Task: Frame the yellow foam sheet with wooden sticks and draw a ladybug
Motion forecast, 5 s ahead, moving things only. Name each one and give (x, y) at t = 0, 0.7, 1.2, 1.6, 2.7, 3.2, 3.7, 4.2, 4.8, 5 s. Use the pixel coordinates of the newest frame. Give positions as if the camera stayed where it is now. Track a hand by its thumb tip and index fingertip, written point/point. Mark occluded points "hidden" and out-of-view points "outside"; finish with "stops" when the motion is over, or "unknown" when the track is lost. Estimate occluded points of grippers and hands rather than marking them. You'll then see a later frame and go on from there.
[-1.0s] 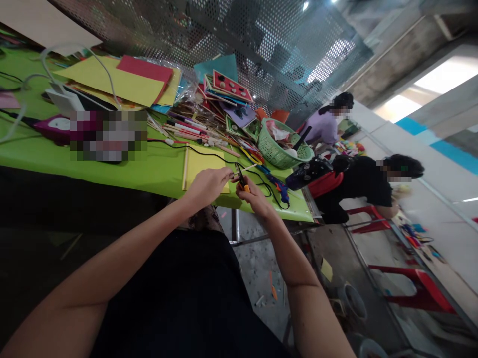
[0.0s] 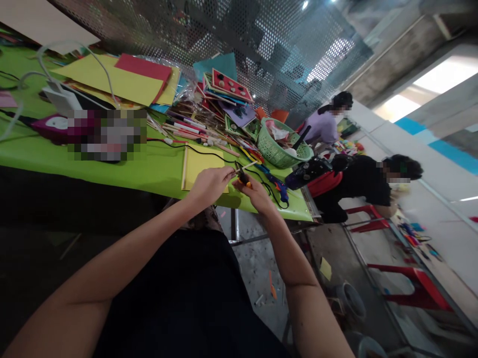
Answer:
right hand: (235, 184)/(232, 178) (240, 193)/(235, 182) (239, 192)/(233, 184) (239, 189)/(236, 184) (238, 190)/(236, 186) (239, 193)/(231, 182) (238, 190)/(234, 185) stops

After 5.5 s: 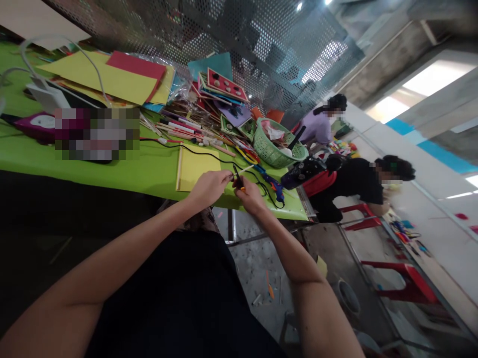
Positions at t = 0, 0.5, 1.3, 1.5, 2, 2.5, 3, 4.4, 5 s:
orange-handled cutting pliers: (240, 184) (239, 175) (225, 148) (221, 147) (221, 152) (221, 150) (221, 150) (223, 152) (223, 156)
thin wooden stick: (235, 176) (232, 168) (217, 138) (216, 140) (214, 142) stops
left hand: (230, 179)/(229, 186) (228, 168)/(227, 175) (215, 140)/(215, 145) (213, 141)/(212, 146) (212, 143)/(211, 151) (213, 145)/(212, 149) (211, 144)/(212, 153) stops
right hand: (235, 193)/(234, 188) (233, 185)/(229, 179) (216, 156)/(216, 149) (215, 152)/(212, 147) (213, 153)/(214, 155) (214, 151)/(212, 151) (213, 152)/(211, 152) (215, 156)/(214, 155) (218, 159)/(218, 159)

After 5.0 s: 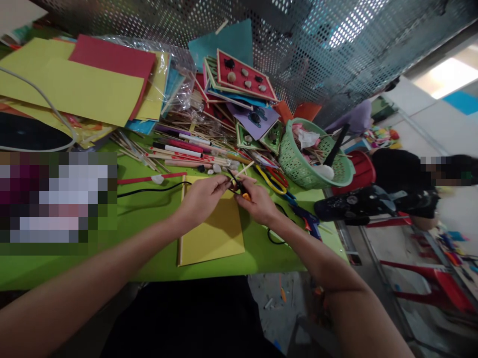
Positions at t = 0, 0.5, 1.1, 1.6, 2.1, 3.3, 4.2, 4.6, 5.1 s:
orange-handled cutting pliers: (241, 190) (244, 183) (241, 164) (237, 155) stops
thin wooden stick: (232, 180) (233, 171) (200, 134) (216, 159) (219, 167) (219, 178) (235, 250) (216, 253) (212, 259)
left hand: (229, 184)/(228, 194) (231, 174)/(235, 182) (204, 140)/(205, 150) (218, 163)/(217, 169) (222, 170)/(218, 181) (224, 183)/(229, 181) (218, 262)/(233, 245) (161, 259)/(169, 253) (182, 264)/(190, 256)
right hand: (234, 196)/(233, 192) (235, 195)/(229, 180) (233, 174)/(234, 158) (234, 154)/(229, 134) (226, 164)/(225, 161) (328, 288)/(317, 276) (235, 255)/(231, 258) (234, 249)/(227, 248) (234, 252)/(225, 251)

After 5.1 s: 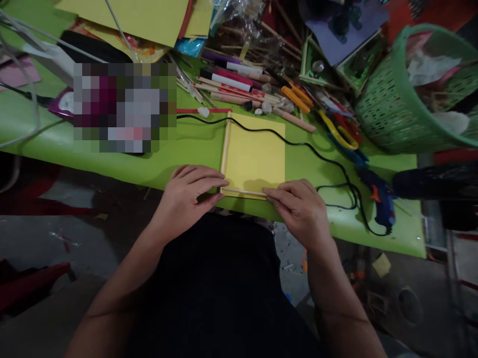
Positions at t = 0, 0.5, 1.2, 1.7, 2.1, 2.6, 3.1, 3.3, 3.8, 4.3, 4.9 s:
thin wooden stick: (249, 193) (247, 195) (251, 195) (252, 196) (251, 196) (229, 175) (206, 153) (197, 144) (192, 143) stops
blue hot glue gun: (381, 194) (381, 194) (381, 194) (381, 194) (381, 194) (381, 194) (385, 194) (393, 194) (375, 220) (308, 212) (282, 205)
right hand: (271, 195)/(261, 192) (270, 196)/(266, 193) (286, 197)/(282, 199) (287, 197)/(282, 201) (285, 197)/(281, 200) (382, 193)/(381, 186) (380, 197)/(400, 192) (398, 204)/(412, 197) (380, 239)/(355, 218) (303, 227)/(292, 216) (269, 220)/(270, 215)

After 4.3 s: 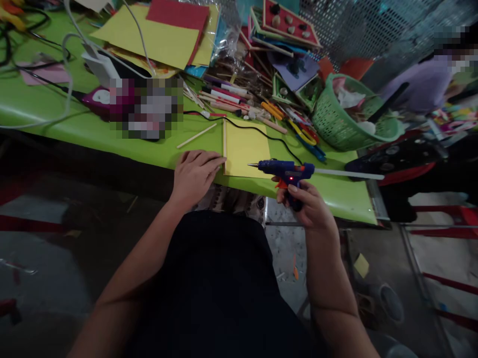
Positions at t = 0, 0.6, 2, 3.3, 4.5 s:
blue hot glue gun: (288, 175) (269, 172) (265, 173) (263, 173) (272, 173)
right hand: (285, 185)/(277, 183) (261, 182)/(261, 186) (256, 184)/(260, 189) (256, 184)/(258, 185) (263, 184)/(261, 181)

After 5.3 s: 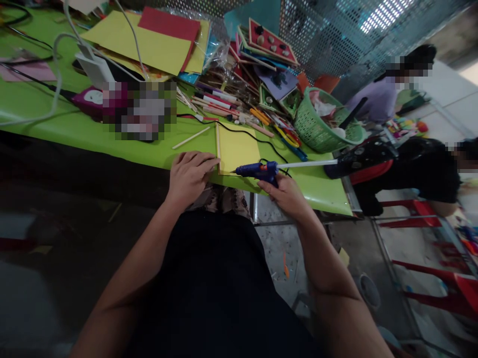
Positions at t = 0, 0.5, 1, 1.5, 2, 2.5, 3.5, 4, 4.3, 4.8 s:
blue hot glue gun: (264, 173) (263, 172) (262, 172) (265, 173) (272, 174) (272, 172) (274, 172) (275, 173) (275, 173) (281, 171)
right hand: (256, 180)/(257, 180) (256, 181)/(258, 182) (255, 180)/(257, 180) (259, 181)/(259, 181) (263, 182)/(265, 184) (264, 180)/(269, 188) (265, 179)/(271, 189) (266, 180)/(273, 188) (266, 181)/(274, 188) (272, 179)/(277, 187)

